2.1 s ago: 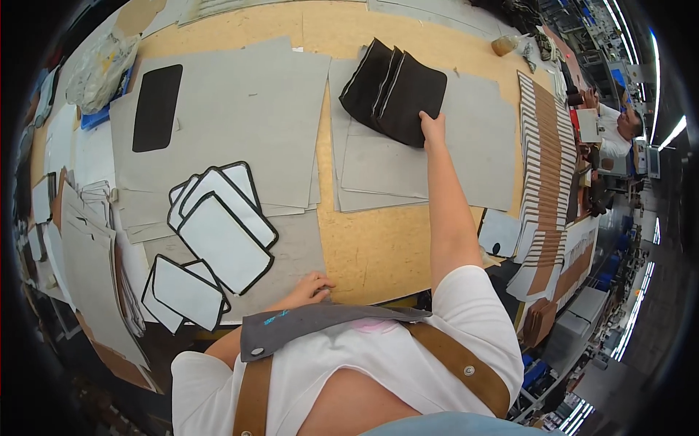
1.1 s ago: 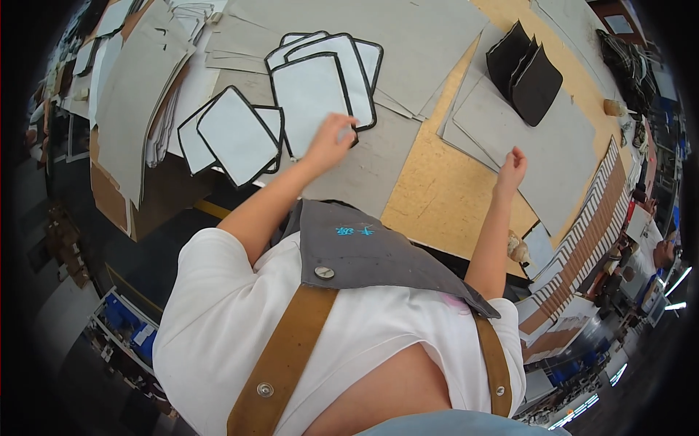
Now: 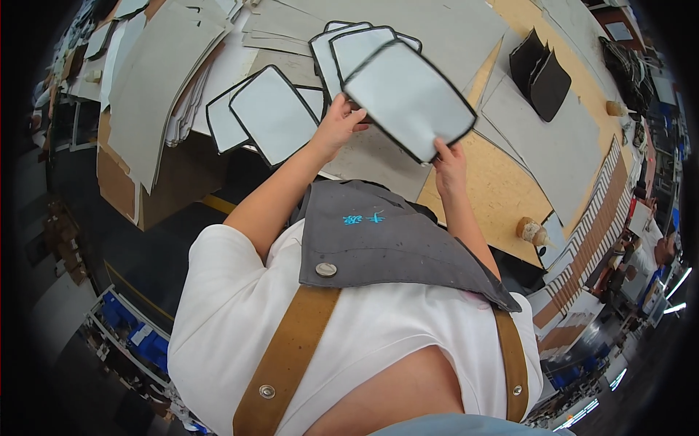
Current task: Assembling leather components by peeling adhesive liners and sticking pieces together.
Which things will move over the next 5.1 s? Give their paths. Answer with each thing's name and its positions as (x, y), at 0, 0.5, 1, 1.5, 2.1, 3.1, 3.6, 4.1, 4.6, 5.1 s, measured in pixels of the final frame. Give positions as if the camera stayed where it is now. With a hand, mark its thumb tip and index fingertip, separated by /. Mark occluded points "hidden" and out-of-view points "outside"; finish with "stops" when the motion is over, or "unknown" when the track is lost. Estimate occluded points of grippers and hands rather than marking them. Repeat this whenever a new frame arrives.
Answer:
white panel with black border: (410, 100) (427, 146) (409, 153) stops
black leather piece with grey backing: outside outside outside outside hidden (440, 167) (475, 168) (461, 189) (473, 221) (444, 153)
left hand: (362, 107)/(358, 95) (313, 86)/(307, 72) (352, 2)/outside outside unknown
right hand: (440, 137)/(439, 132) (393, 159)/(369, 169) (401, 138)/(391, 137) (398, 93)/(405, 75) (398, 76)/(406, 63) (471, 126)/(481, 112) (475, 204)/(481, 203) (484, 224)/(495, 213) (494, 207)/(499, 208) (492, 197)/(482, 174)

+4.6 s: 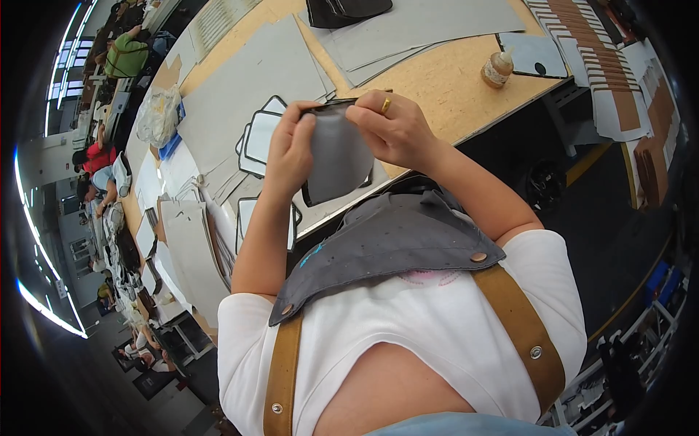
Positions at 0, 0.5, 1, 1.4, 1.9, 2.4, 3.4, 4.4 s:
black leather piece with grey backing: (339, 150) (312, 139) (324, 134) (323, 152) (349, 150) (347, 115) (397, 153) (419, 137)
left hand: (309, 117)/(323, 108) (247, 129)/(264, 112) (248, 130)/(268, 124) (305, 127)/(314, 129) (333, 118)/(338, 119) (306, 111)/(312, 101) (378, 130)/(382, 125) (346, 159)/(337, 147)
right hand: (356, 119)/(353, 116) (393, 106)/(379, 104) (391, 115)/(387, 105) (384, 121)/(383, 93) (366, 126)/(366, 124) (393, 118)/(388, 102) (394, 121)/(390, 111) (432, 172)/(417, 152)

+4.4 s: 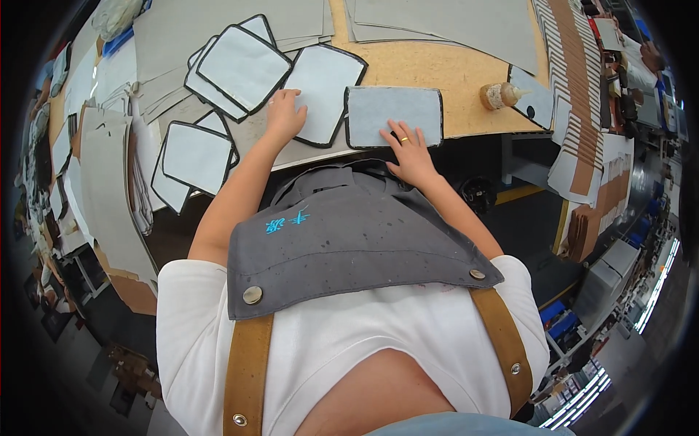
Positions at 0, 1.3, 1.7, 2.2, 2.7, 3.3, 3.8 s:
white panel with black border: (321, 94) (329, 94) (329, 106) (334, 148) stops
black leather piece with grey backing: (393, 117) (350, 124) (350, 145) (351, 131) (349, 132) (342, 118) (340, 120)
left hand: (304, 110)/(300, 93) (301, 122)/(305, 121) (299, 98)/(296, 98) (264, 216)/(268, 210) (264, 175)/(267, 158) (303, 123)/(300, 111) (302, 122)/(301, 103)
right hand: (390, 155)/(385, 131) (356, 100)/(357, 100) (352, 117)/(352, 119) (358, 102)/(357, 103) stops

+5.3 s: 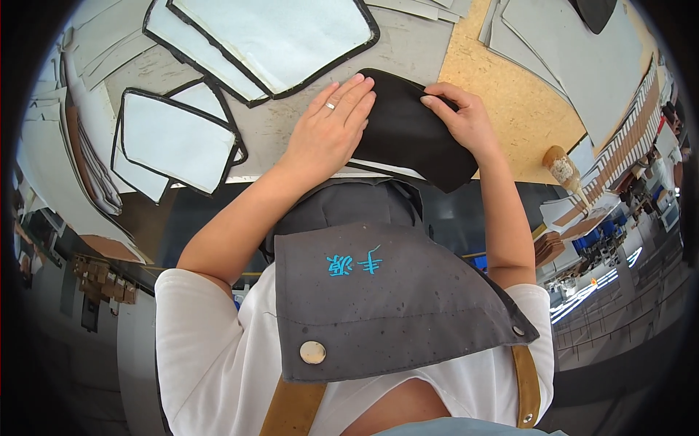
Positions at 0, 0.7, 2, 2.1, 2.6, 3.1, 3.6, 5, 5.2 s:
left hand: (359, 123)/(374, 95) (338, 100)/(356, 78) (377, 115)/(405, 89) (374, 114)/(403, 88) (400, 133)/(432, 112) (400, 128)/(430, 107) (409, 124)/(441, 108) (429, 131)/(457, 125) (430, 128)/(457, 124)
right hand: (424, 101)/(424, 95) (422, 98)/(421, 93) (447, 117)/(444, 115) (445, 118)/(444, 114) (441, 116)/(444, 114) (460, 140)/(452, 143) (453, 130)/(447, 140) (462, 123)/(449, 132) (459, 120)/(446, 132)

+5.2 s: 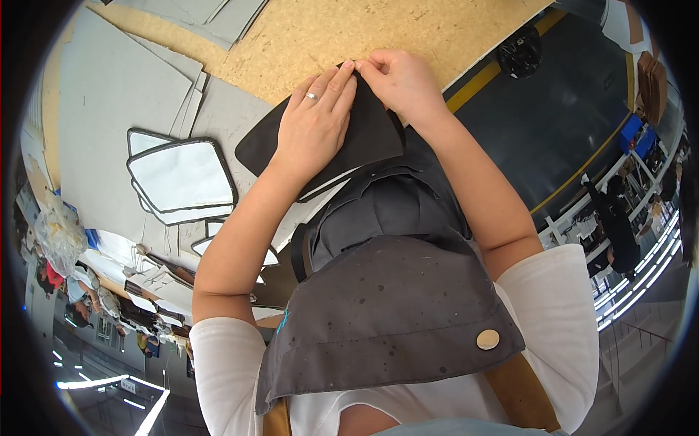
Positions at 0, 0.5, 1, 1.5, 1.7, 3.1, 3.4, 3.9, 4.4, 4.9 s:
white panel with black border: (328, 184) (338, 181) (337, 181) (336, 179) (359, 163) (343, 171) (324, 213) (219, 180) (249, 145) (267, 150)
black leather piece with grey backing: (323, 128) (325, 127) (324, 127) (325, 126) (323, 128) (323, 123) (283, 143) (273, 179) (310, 147) (302, 171)
left hand: (342, 105)/(353, 75) (344, 108)/(358, 74) (351, 107)/(359, 73) (312, 110)/(305, 82) (315, 153)/(305, 128) (280, 161)/(252, 142) (261, 122)/(255, 94) (233, 187)/(231, 158) (218, 200)/(201, 186) (275, 138)/(278, 117)
right hand: (358, 65)/(371, 83) (375, 99)/(385, 109) (375, 96)/(386, 108) (379, 91)/(386, 102) (391, 81)/(402, 94) (385, 80)/(398, 84) (335, 111)/(331, 96) (253, 181)/(236, 180) (290, 133)/(282, 134) (316, 196)/(313, 190)

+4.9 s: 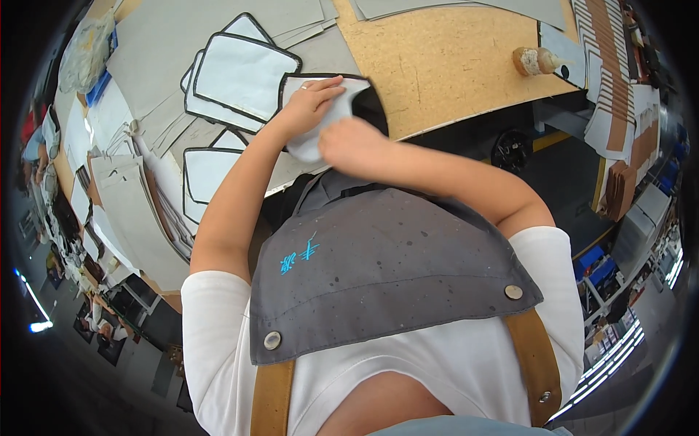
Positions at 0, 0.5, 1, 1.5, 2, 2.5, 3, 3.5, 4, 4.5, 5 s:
white panel with black border: (328, 100) (334, 105) (338, 109) (356, 89) (362, 95) (360, 102) (363, 100) (363, 102) (366, 103) (368, 104) (364, 111)
black leather piece with grey backing: (339, 133) (340, 140) (364, 158) (357, 122) (364, 129) (355, 141) (360, 138) (365, 137) (383, 109) (385, 143) (386, 147)
left hand: (329, 102)/(342, 90) (348, 113)/(378, 99) (364, 107)/(375, 85) (299, 96)/(313, 98) (366, 141)/(375, 137) (357, 156)/(366, 155) (360, 153)/(375, 147) (323, 132)/(313, 106) (331, 126)/(330, 110) (339, 134)/(335, 127) (337, 144)/(339, 127)
right hand: (337, 158)/(336, 153) (356, 138)/(352, 132) (355, 174)/(350, 152) (377, 104)/(367, 98) (420, 104)/(413, 95) (428, 104)/(434, 94) (439, 101)/(442, 110) (380, 139)/(368, 119) (383, 90)/(366, 80) (378, 123)/(376, 112) (370, 123)/(378, 120)

